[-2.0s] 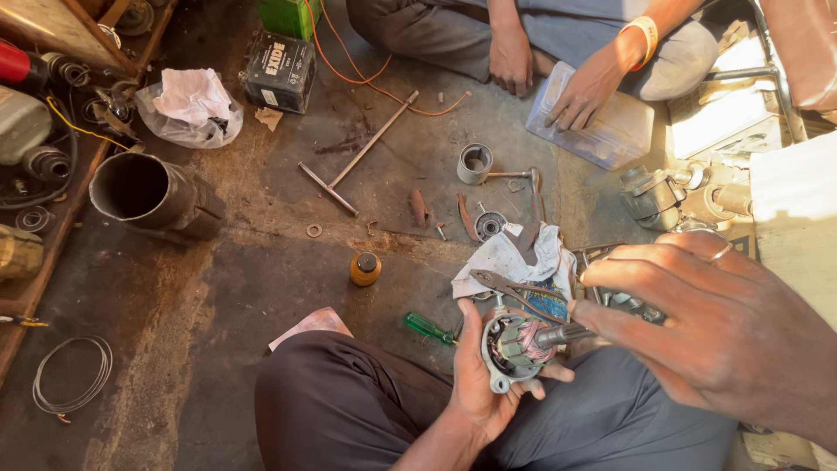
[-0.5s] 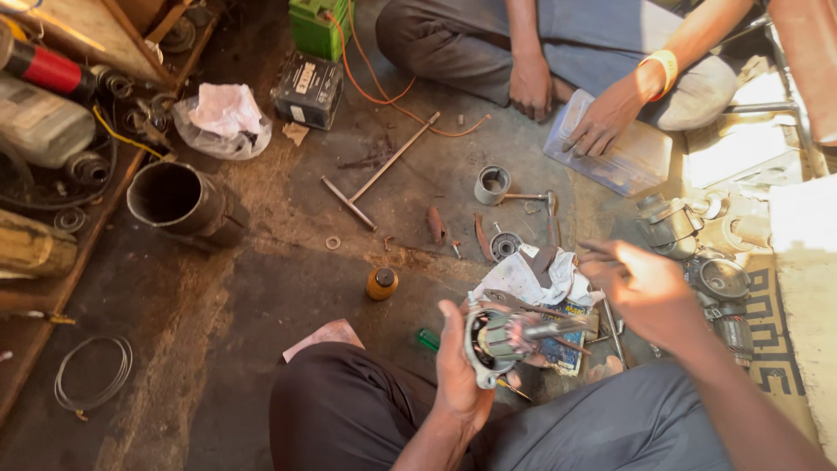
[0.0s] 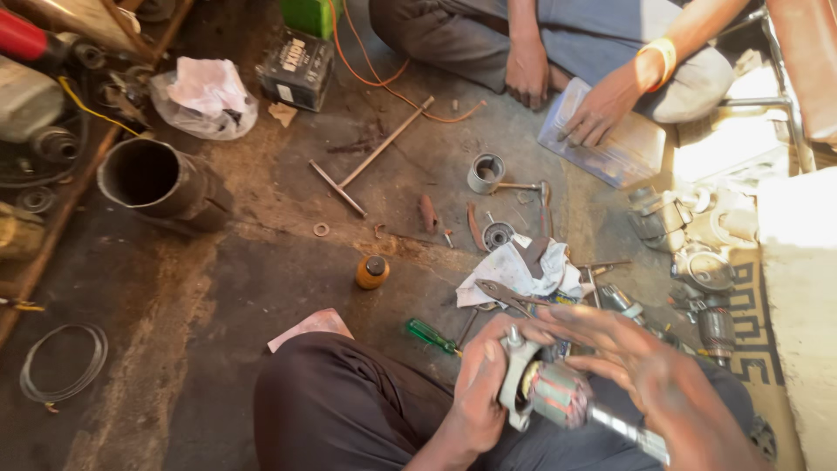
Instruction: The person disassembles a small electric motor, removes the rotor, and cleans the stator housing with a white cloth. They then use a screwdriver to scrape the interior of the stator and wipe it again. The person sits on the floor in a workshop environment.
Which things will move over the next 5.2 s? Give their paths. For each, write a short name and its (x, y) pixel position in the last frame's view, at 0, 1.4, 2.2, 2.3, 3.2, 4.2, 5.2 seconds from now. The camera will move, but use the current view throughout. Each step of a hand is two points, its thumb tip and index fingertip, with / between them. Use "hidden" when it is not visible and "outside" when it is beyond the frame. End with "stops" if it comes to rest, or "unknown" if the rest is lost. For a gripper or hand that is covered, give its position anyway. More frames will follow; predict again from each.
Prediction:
motor rotor with metal end bracket: (552, 391) (518, 421) (534, 425) (531, 423) (519, 424) (501, 389) (503, 390)
left hand: (489, 334)/(545, 339) (534, 421)/(534, 411) (503, 379)/(520, 387) (507, 381)/(524, 389) (476, 368)/(504, 381) (461, 345)/(506, 359) (467, 353)/(507, 364)
right hand: (653, 354)/(571, 313) (611, 405)/(555, 386) (566, 399)/(545, 376) (552, 415)/(540, 386) (537, 466)/(537, 393) (507, 416)/(505, 357) (507, 419)/(509, 359)

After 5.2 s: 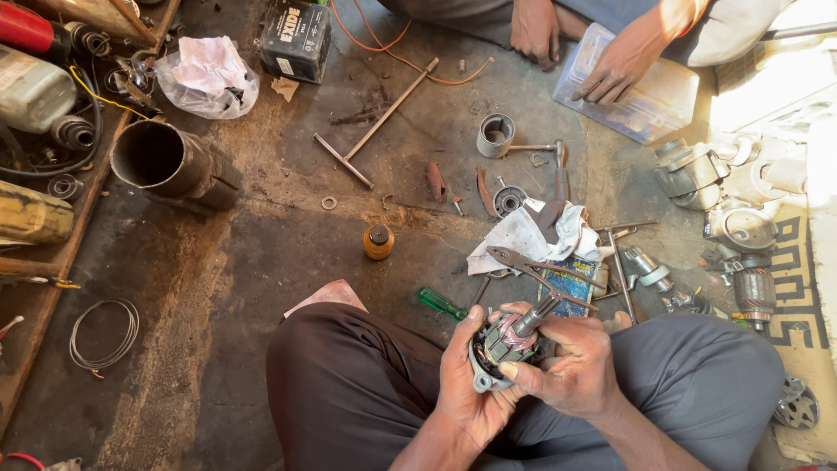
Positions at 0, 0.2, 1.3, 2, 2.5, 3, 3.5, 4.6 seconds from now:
right hand: (506, 368)/(511, 314) (503, 366)/(511, 312) (511, 367)/(511, 316) (509, 366)/(514, 329) (512, 370)/(516, 343) (518, 370)/(515, 334) (518, 367)/(520, 320) (516, 362)/(518, 317)

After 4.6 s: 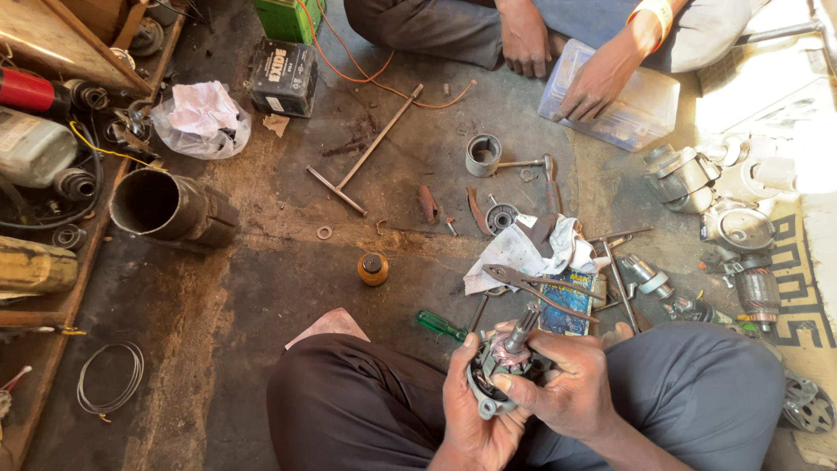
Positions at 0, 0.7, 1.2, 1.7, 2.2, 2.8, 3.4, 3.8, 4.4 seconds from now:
motor rotor with metal end bracket: (504, 360) (496, 365) (458, 369) (461, 378) (466, 383) (486, 434) (508, 429) (501, 412) (497, 420)
left hand: (466, 335)/(507, 335) (458, 336)/(488, 334) (421, 335)/(451, 331) (425, 343)/(451, 334) (430, 352)/(452, 341) (452, 410)/(468, 394) (460, 407)/(475, 387) (457, 388)/(475, 368) (458, 390)/(474, 369)
right hand: (501, 382)/(505, 335) (489, 394)/(500, 344) (548, 255)/(524, 240) (558, 246)/(561, 251) (554, 258)/(532, 222) (533, 439)/(531, 431) (553, 437)/(542, 415) (493, 433)/(570, 357) (517, 453)/(535, 353)

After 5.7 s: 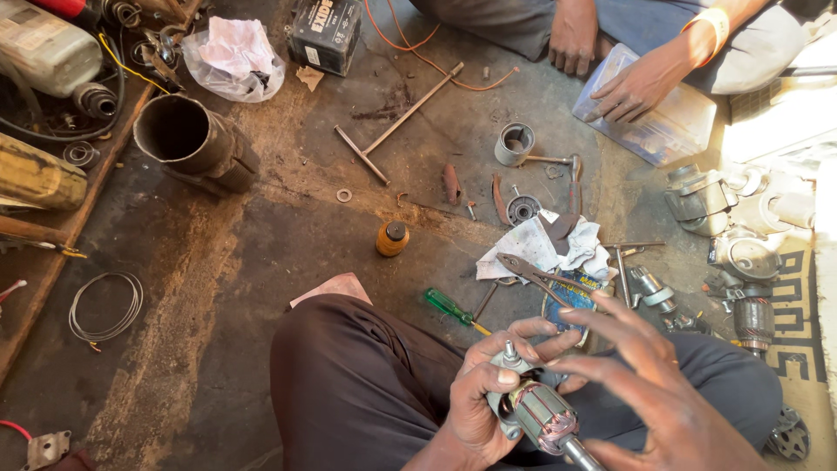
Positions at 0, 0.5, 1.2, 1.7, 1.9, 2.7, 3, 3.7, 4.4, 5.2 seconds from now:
motor rotor with metal end bracket: (540, 412) (537, 407) (554, 414) (514, 393) (493, 374) (512, 389) (496, 383) (438, 273) (430, 262) (425, 254)
left hand: (509, 376)/(531, 359) (495, 375)/(519, 363) (503, 407)/(529, 393) (458, 366)/(481, 350) (446, 348)/(461, 330) (460, 355)/(481, 338) (446, 345)/(467, 332) (397, 252)/(431, 264) (411, 282)/(397, 261) (428, 273)/(396, 260)
right hand: (580, 443)/(562, 365) (611, 279)/(596, 246) (587, 247)/(580, 244) (581, 248)/(570, 223) (585, 308)/(581, 271) (622, 408)/(613, 389) (605, 401)/(596, 387) (474, 265)/(453, 253) (465, 224)/(451, 212) (448, 218)/(432, 201)

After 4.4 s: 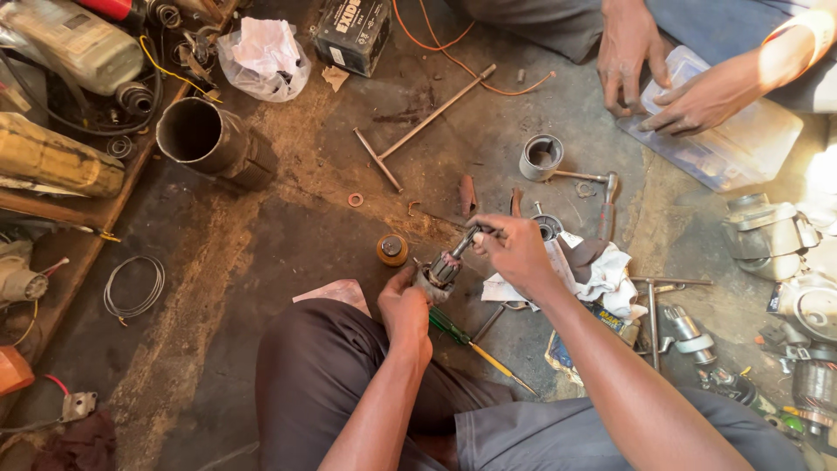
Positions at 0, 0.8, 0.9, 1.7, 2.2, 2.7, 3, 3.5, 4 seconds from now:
motor rotor with metal end bracket: (442, 272) (440, 263) (441, 262) (436, 252) (439, 259) stops
round metal motor end housing: (545, 229) (545, 229) (545, 229) (539, 220) (523, 277) (492, 272) stops
white cloth: (586, 276) (586, 276) (586, 276) (586, 276) (586, 276) (586, 276) (586, 276) (583, 251) (592, 252)
left hand: (424, 289)/(416, 265) (440, 282)/(413, 265) (440, 280)/(413, 264) (465, 282)/(445, 256) (482, 241)/(517, 245) (452, 234)/(495, 240) stops
right hand: (483, 236)/(470, 223) (472, 227)/(458, 208) (474, 230)/(459, 209) (520, 234)/(557, 187) (519, 309)/(516, 212) (606, 290)/(581, 262) (626, 241)/(625, 232) (640, 229)/(645, 221) (686, 216)/(670, 202)

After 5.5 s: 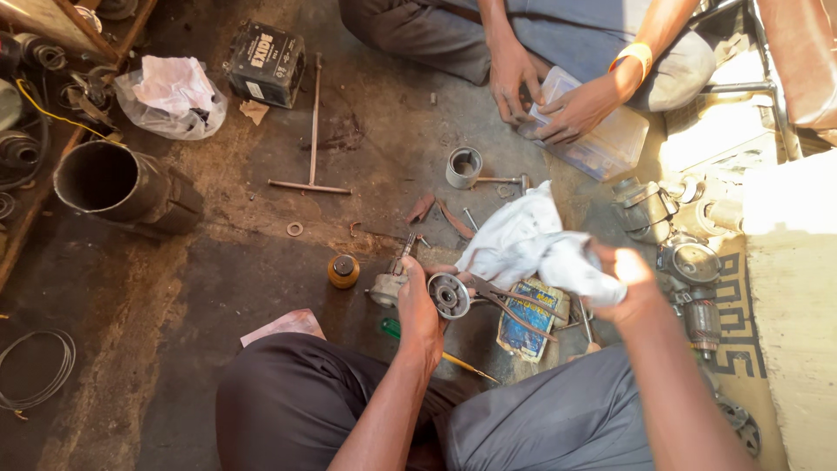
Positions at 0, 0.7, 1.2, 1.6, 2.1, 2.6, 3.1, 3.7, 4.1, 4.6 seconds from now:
round metal motor end housing: (447, 296) (441, 298) (441, 295) (443, 295) (446, 300) (466, 316) (466, 331) (483, 350) (486, 351) (493, 352)
white cloth: (534, 246) (508, 284) (490, 274) (472, 278) (610, 267) (516, 324) (500, 292) (508, 306) (507, 300) (519, 295)
left hand: (405, 258)/(453, 271) (397, 258)/(449, 272) (399, 258)/(449, 272) (400, 255)/(450, 270) (401, 257)/(453, 273) (410, 270)/(473, 291) (427, 281)/(474, 305) (445, 293)/(493, 324) stops
right hand: (591, 245)/(571, 242) (562, 333)/(539, 314) (528, 369)/(529, 344) (521, 298)/(511, 302) (718, 247)/(680, 232) (568, 318)/(543, 309) (491, 355)/(476, 334) (516, 362)/(508, 357) (506, 360)/(503, 344) (526, 350)/(524, 335)

